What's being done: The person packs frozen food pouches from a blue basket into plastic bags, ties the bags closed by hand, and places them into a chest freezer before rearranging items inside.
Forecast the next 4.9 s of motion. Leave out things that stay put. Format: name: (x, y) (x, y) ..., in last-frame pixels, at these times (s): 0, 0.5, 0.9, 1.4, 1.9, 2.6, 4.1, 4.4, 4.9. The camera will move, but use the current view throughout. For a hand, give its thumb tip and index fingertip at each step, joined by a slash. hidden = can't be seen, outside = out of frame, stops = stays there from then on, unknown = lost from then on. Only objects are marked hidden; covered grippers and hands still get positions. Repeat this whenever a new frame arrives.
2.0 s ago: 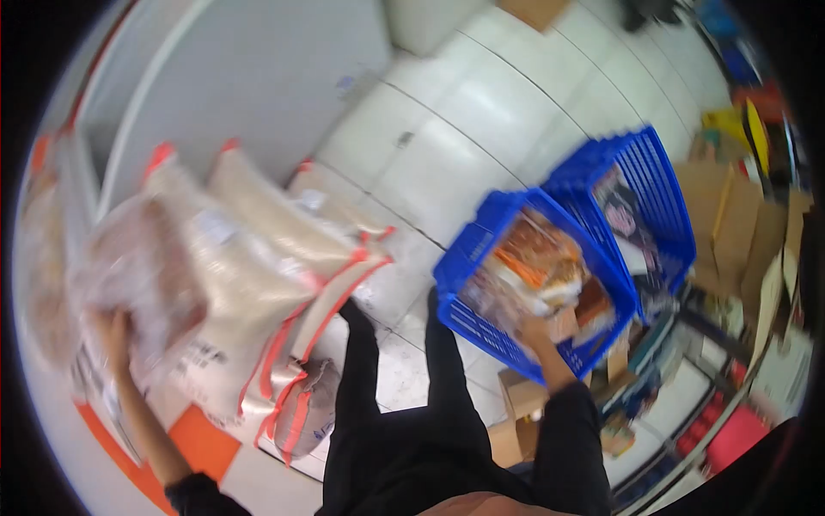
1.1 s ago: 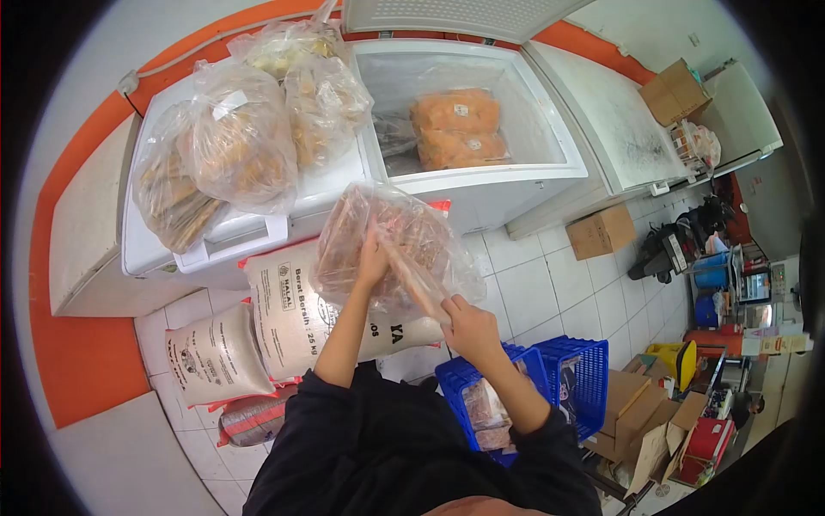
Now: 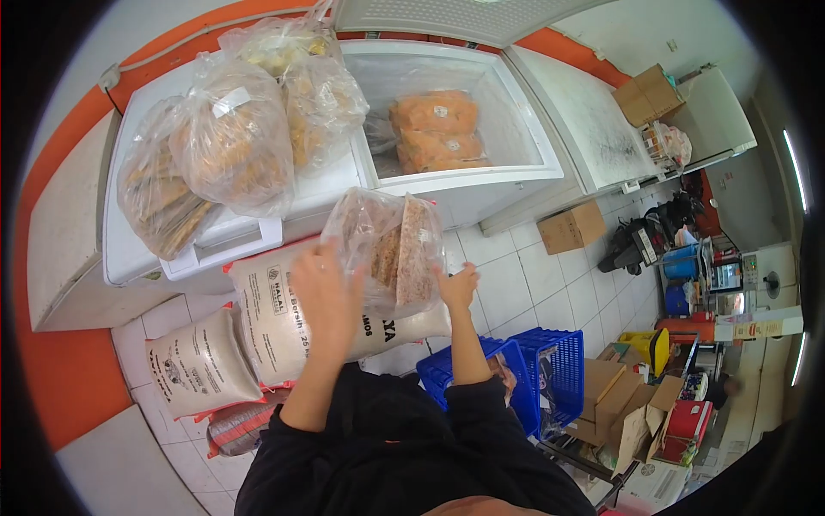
flat frozen food pouch: (416, 250) (416, 250) (422, 279) (441, 284) hidden hidden hidden hidden hidden
pair of flat frozen food pouches: hidden hidden hidden hidden (501, 395) (475, 394) (530, 376) (430, 422) (412, 395)
left hand: (369, 274)/(347, 241) (422, 293)/(418, 260) (407, 282)/(393, 256) (411, 268)/(403, 245) (493, 398)/(497, 387) (468, 389)/(458, 381) (533, 438)/(540, 420) (443, 455)/(428, 420) (368, 383)/(379, 369)
right hand: (439, 263)/(457, 268) (441, 244)/(432, 253) (467, 267)/(462, 278) (467, 297)/(464, 295) (471, 409)/(471, 411) (474, 399)/(476, 397) (534, 399)/(542, 384) (476, 423)/(467, 407) (450, 421)/(441, 393)

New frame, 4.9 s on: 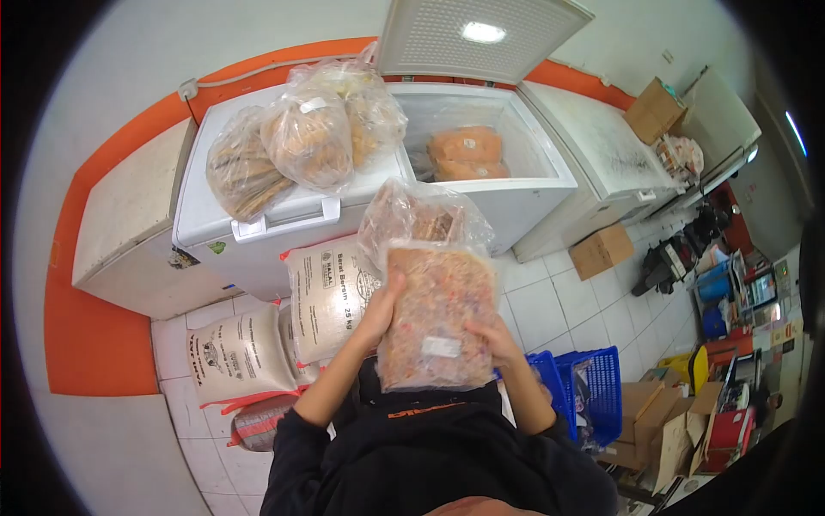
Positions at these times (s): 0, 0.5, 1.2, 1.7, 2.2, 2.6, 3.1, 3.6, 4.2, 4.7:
clear plastic bag of flat food pouches: (423, 219) (404, 217) (419, 226) (442, 236) (444, 245) (448, 243) (438, 249) (430, 256) stops
pair of flat frozen food pouches: (438, 316) (449, 251) (449, 240) (471, 234) (482, 237) (486, 238) (477, 247) hidden hidden hidden
left hand: (401, 279)/(411, 284) (379, 193)/(375, 186) (407, 160)/(419, 160) (400, 209)/(394, 208) (379, 217)/(384, 224) (391, 207)/(393, 213) (397, 225)/(387, 221) (404, 240)/(382, 233) (417, 225)/(398, 218) (395, 235)/(377, 236)
right hand: (469, 322)/(462, 305) (472, 238)/(463, 236) (438, 205)/(452, 190) (451, 236)/(472, 222) (474, 244)/(490, 243) (485, 233)/(502, 231) (478, 252)/(488, 247) (462, 231)/(477, 236) (461, 232)/(474, 226) (452, 252)/(467, 234)

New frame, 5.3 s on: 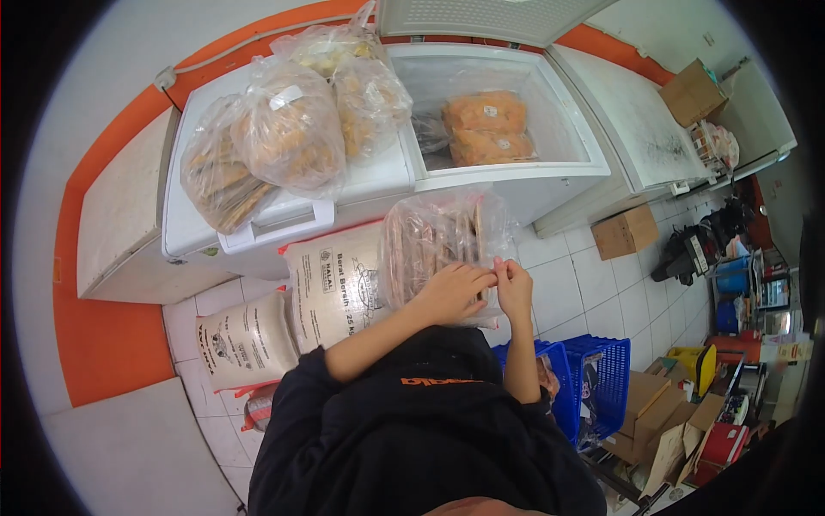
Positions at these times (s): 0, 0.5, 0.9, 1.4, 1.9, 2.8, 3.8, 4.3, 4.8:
left hand: (472, 305)/(482, 270) (400, 288)/(385, 254) (434, 261)/(427, 253) (376, 269)/(397, 259) (372, 275)/(378, 270) (401, 250)/(389, 248) (397, 255)/(393, 242) (418, 262)/(443, 244) (415, 241)/(411, 226)
right hand: (497, 264)/(495, 272) (411, 266)/(408, 256) (398, 267)/(409, 256) (409, 267)/(425, 274) (420, 268)/(430, 271) (406, 267)/(419, 272) (426, 276)/(433, 268) (467, 271)/(475, 267) (439, 281)/(457, 263)

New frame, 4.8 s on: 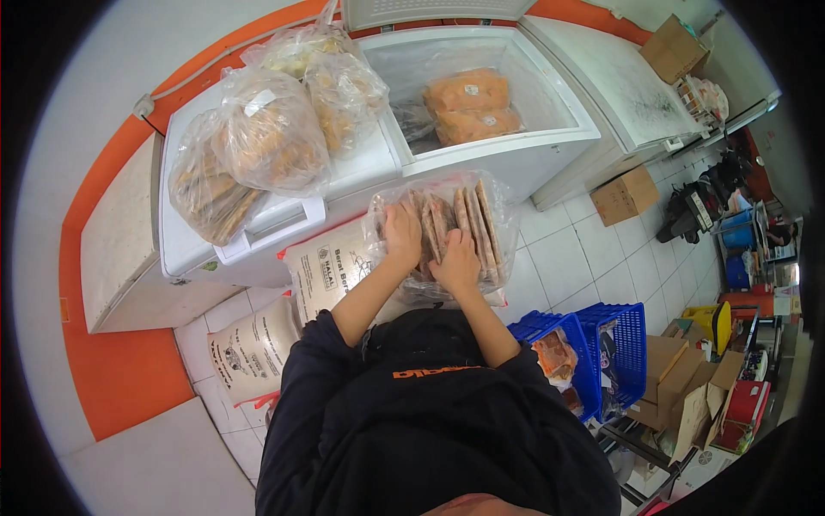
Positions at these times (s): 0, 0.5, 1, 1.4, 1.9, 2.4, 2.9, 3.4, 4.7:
left hand: (408, 225)/(402, 210) (418, 224)/(412, 224) (412, 219)/(409, 198) (409, 219)/(415, 200) (484, 228)/(461, 206) (472, 237)/(491, 222) (480, 235)/(498, 226) (487, 235)/(503, 225) (501, 252)/(505, 242)
right hand: (436, 261)/(451, 240) (461, 249)/(462, 241) (458, 258)/(467, 246) (476, 251)/(472, 241) (493, 249)/(495, 236) (498, 245)/(497, 231) (506, 243)/(510, 230) (517, 239)/(519, 231) (552, 351)/(551, 347)

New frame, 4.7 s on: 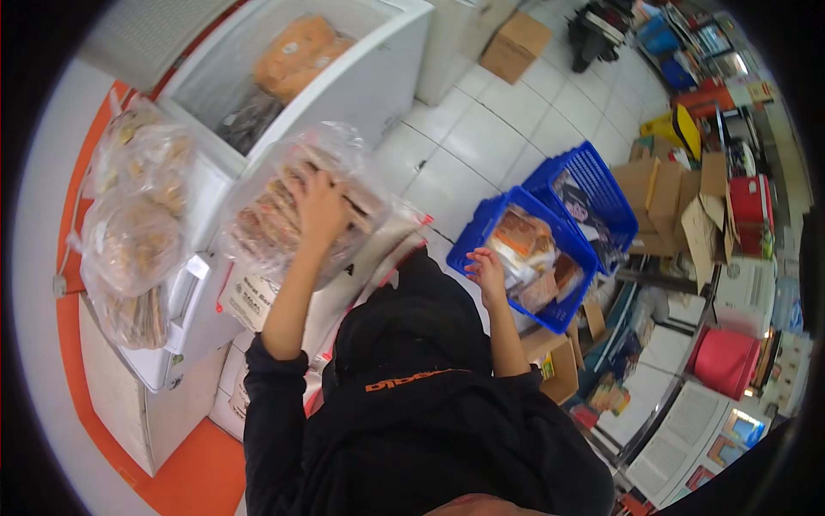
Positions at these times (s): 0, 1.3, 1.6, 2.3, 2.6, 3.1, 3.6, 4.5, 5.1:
clear plastic bag of flat food pouches: (304, 209) (269, 208) stops
frozen food pouch with red flecks: (539, 292) (550, 286) (554, 282) (546, 285) (559, 271) (564, 256) (548, 244) (538, 221) (544, 220)
pinkish frozen food pouch with label: hidden hidden hidden hidden (583, 259) (583, 259) (549, 280) (541, 240) (539, 237)
left hand: (342, 200)/(342, 186) (477, 320)/(472, 311) (486, 315)/(483, 305) (488, 312)/(487, 305) (514, 281)/(508, 269) (546, 254)/(540, 249) (526, 245)/(517, 236) (523, 220)/(521, 225) (530, 232)/(522, 224)
right hand: (478, 255)/(476, 250) (541, 306)/(541, 305) (532, 289)/(531, 282) (547, 301)/(548, 302) (560, 286)/(562, 288) (555, 273)/(559, 274) (534, 281)/(549, 288) (531, 258)/(528, 259) (542, 285)/(545, 279)

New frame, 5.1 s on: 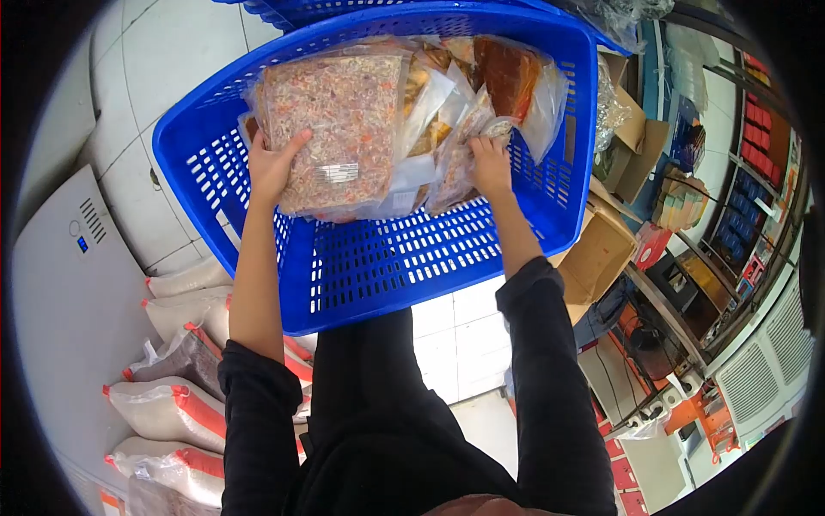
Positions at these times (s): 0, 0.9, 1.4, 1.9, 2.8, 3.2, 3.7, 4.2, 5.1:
pinkish frozen food pouch with label: (333, 132) (297, 81) (316, 75) (287, 73) (253, 117) (240, 126) (225, 127) (211, 150) (211, 150)
speckled frozen food pouch with label: (464, 155) (329, 147) (335, 143) (331, 148) hidden hidden hidden hidden hidden
orange-flecked frozen food pouch with label: hidden (469, 156) (468, 164) (517, 196) (347, 140) (343, 139) (325, 144) (321, 219) (249, 261)
pale yellowish frozen food pouch with label: hidden hidden hidden (458, 141) (461, 151) (478, 174) (480, 174) (341, 123) (336, 338)
left hand: (310, 133)/(284, 122) (285, 133)/(280, 123) (297, 125)/(282, 124) (295, 127)/(271, 131) (313, 156)/(273, 128) (310, 156)/(268, 131) (305, 157)/(260, 128) (290, 150)/(254, 136) (288, 421)/(239, 337)
right hand: (474, 162)/(472, 143) (379, 113)/(403, 103) (476, 132)/(491, 137) (523, 213)/(531, 200) (460, 132)/(487, 127) (488, 158)/(503, 159) (556, 199)/(558, 197) (361, 136)/(410, 115) (393, 416)/(415, 312)

